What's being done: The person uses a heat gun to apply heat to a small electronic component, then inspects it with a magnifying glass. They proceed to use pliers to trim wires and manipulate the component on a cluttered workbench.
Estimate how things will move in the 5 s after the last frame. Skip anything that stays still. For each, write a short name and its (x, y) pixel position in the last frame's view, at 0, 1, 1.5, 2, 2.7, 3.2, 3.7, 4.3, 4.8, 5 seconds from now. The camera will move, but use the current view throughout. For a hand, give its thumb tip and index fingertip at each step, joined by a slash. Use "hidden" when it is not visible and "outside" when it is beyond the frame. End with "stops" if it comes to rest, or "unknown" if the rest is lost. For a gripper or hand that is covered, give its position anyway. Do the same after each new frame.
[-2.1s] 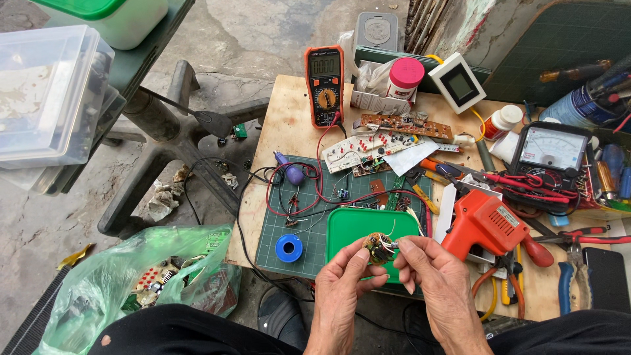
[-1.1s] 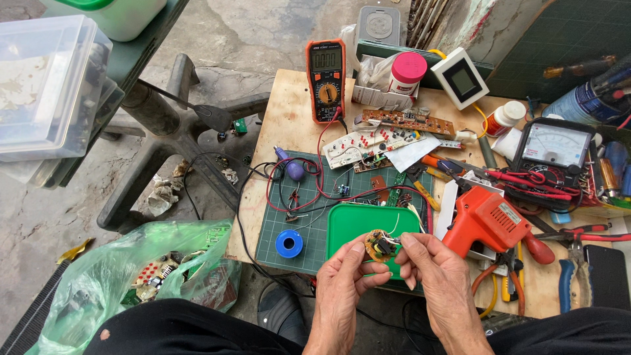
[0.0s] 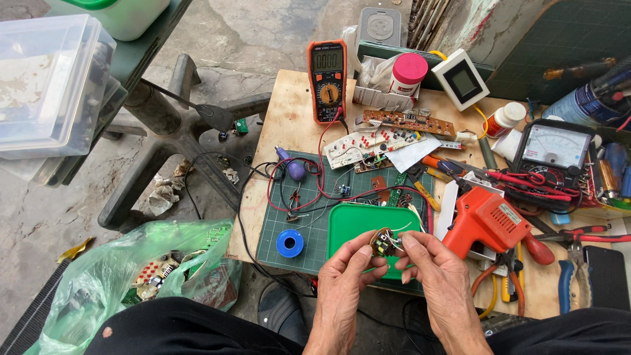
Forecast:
small round circuit board with white wires: (384, 243) (379, 244) (379, 245) (374, 247) (387, 254) (389, 252) (396, 257) (387, 254) (389, 257) (392, 258)
left hand: (368, 249)/(378, 234) (379, 252)/(373, 238) (378, 253)/(373, 239) (378, 252)/(373, 241) (382, 258)/(382, 246) (387, 262)/(384, 244) (391, 264)/(390, 248) (392, 266)/(386, 250) stops
right hand: (407, 241)/(398, 238) (401, 242)/(397, 243) (401, 244)/(395, 242) (390, 255)/(388, 247) (416, 242)/(409, 231) (408, 251)/(407, 243) (413, 237)/(408, 232) (399, 261)/(403, 254) (401, 263)/(401, 255) (409, 261)/(404, 256)

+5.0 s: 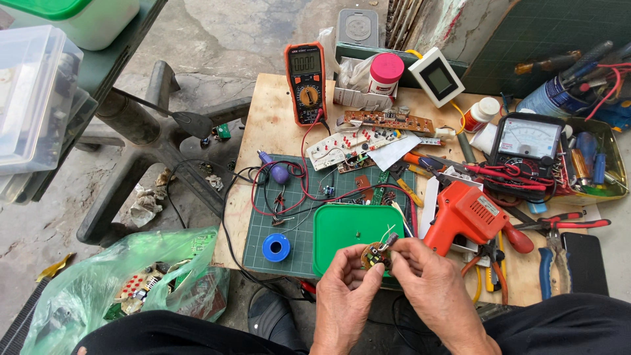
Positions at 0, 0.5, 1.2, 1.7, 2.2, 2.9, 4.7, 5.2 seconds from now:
small round circuit board with white wires: (377, 256) (373, 253) (369, 250) (369, 250) (367, 251) (275, 216) (348, 191) (329, 199)
orange-handled cutting pliers: (486, 259) (486, 259) (486, 259) (486, 259) (486, 259) (486, 259) hidden (365, 229)
left hand: (379, 266)/(374, 250) (371, 259)/(367, 247) (365, 254)/(363, 248) (366, 257)/(362, 248) (360, 252)/(358, 246) (265, 221)/(259, 214) (341, 192)/(336, 182) (318, 201)/(318, 195)
right hand: (393, 258)/(388, 254) (400, 250)/(391, 242) (387, 261)/(384, 246) (384, 264)/(386, 243) (401, 254)/(400, 234) outside/(612, 204) unknown

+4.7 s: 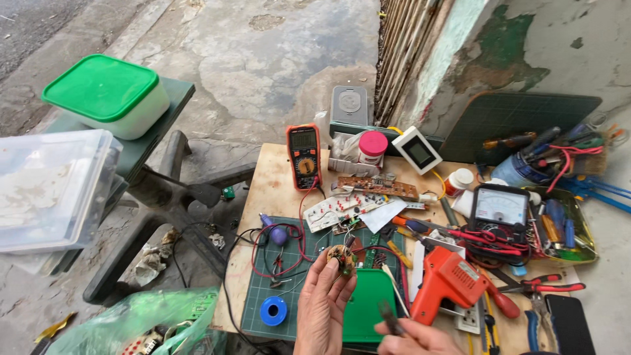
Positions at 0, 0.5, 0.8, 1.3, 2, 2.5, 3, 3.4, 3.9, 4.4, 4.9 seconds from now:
small round circuit board with white wires: (341, 260) (324, 267) (317, 269) (323, 265) (327, 265) (325, 264) (323, 266) (326, 266) (330, 270) (330, 272) (330, 276)
left hand: (334, 262)/(330, 251) (314, 271)/(314, 262) (310, 271)/(310, 264) (318, 270)/(316, 261) (318, 270)/(319, 261) (316, 269)/(316, 260) (313, 269)/(316, 260) (315, 271)/(316, 255) (320, 271)/(322, 254) (312, 268)/(324, 263) (314, 267)/(320, 277)

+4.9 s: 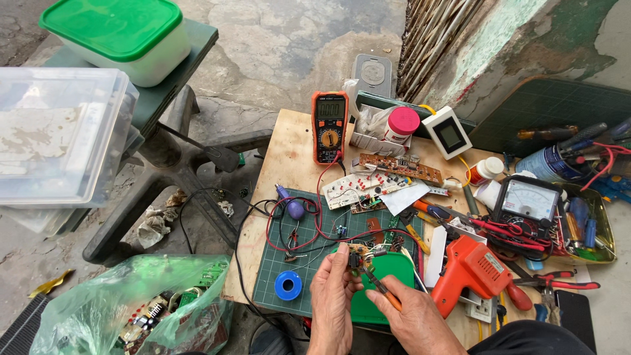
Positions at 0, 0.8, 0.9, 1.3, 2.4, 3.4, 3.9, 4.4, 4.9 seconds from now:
small round circuit board with white wires: (358, 259) (354, 267) (352, 271) (352, 269) (360, 280) (355, 277) (358, 276) (376, 275) (362, 255)
orange-handled cutting pliers: (384, 290) (376, 297) (373, 299) (371, 296) (382, 307) (383, 309) (390, 302) (403, 285) (399, 299)
left hand: (342, 248)/(347, 259) (326, 234)/(339, 272) (321, 238)/(346, 273) (329, 234)/(350, 271) (338, 242)/(358, 279) (332, 243)/(351, 278) (347, 252)/(365, 269) (361, 262)/(372, 253) (370, 267)/(356, 236)
right hand: (370, 295)/(386, 302) (365, 305)/(385, 311) (364, 308)/(382, 312) (362, 305)/(380, 310) (369, 316)/(395, 327) (369, 318)/(380, 336) (377, 308)/(389, 312) (402, 297)/(402, 268) (393, 308)/(390, 292)

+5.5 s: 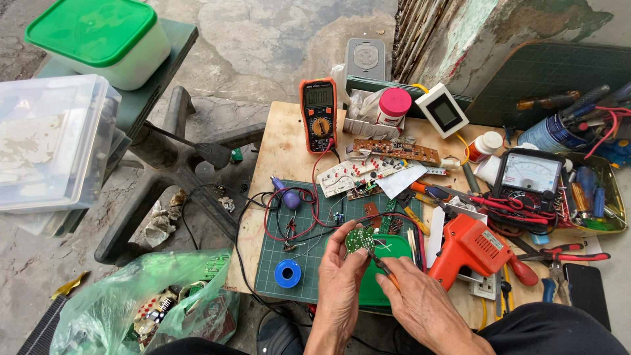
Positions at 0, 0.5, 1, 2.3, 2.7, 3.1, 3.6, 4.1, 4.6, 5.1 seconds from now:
small round circuit board with white wires: (360, 242) (361, 243) (366, 251) (352, 238) (368, 252) (371, 253) (372, 254) (379, 257) (379, 246) (362, 242)
orange-handled cutting pliers: (387, 272) (388, 272) (392, 277) (389, 261) (405, 245) (397, 246) (405, 241) (423, 242) (417, 240) (394, 263)
left hand: (365, 251)/(355, 223) (360, 248)/(357, 224) (362, 242)/(370, 230) (350, 237)/(347, 226) (363, 252)/(365, 238) (369, 255)/(373, 240) (370, 255)/(378, 237) (376, 257)/(382, 240) (372, 254)/(376, 248) (369, 254)/(355, 225)
right hand: (378, 279)/(379, 265) (379, 277)/(383, 271) (375, 279)/(397, 288) (391, 272)/(401, 272) (386, 252)/(386, 244) (378, 256)/(383, 255) (381, 253)/(389, 257) (395, 250)/(399, 248) (392, 245)/(390, 232) (383, 274)/(390, 290)

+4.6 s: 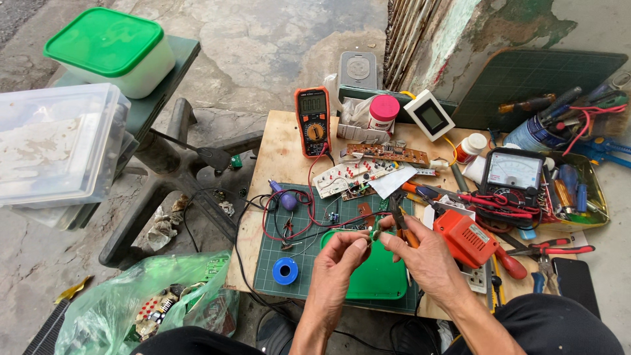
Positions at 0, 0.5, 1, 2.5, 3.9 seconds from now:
small round circuit board with white wires: (371, 237) (355, 234) (353, 237) (330, 250) (365, 229)
orange-handled cutting pliers: (406, 231) (386, 255) (382, 258) (409, 234) (393, 225)
left hand: (363, 243)/(367, 238) (361, 244)/(348, 218) (357, 250)/(348, 219) (337, 248)/(337, 235) (352, 231)/(360, 221)
right hand: (383, 236)/(381, 225) (376, 265)/(383, 280) (368, 264)/(375, 283) (396, 237)/(399, 249) (376, 235)/(377, 239)

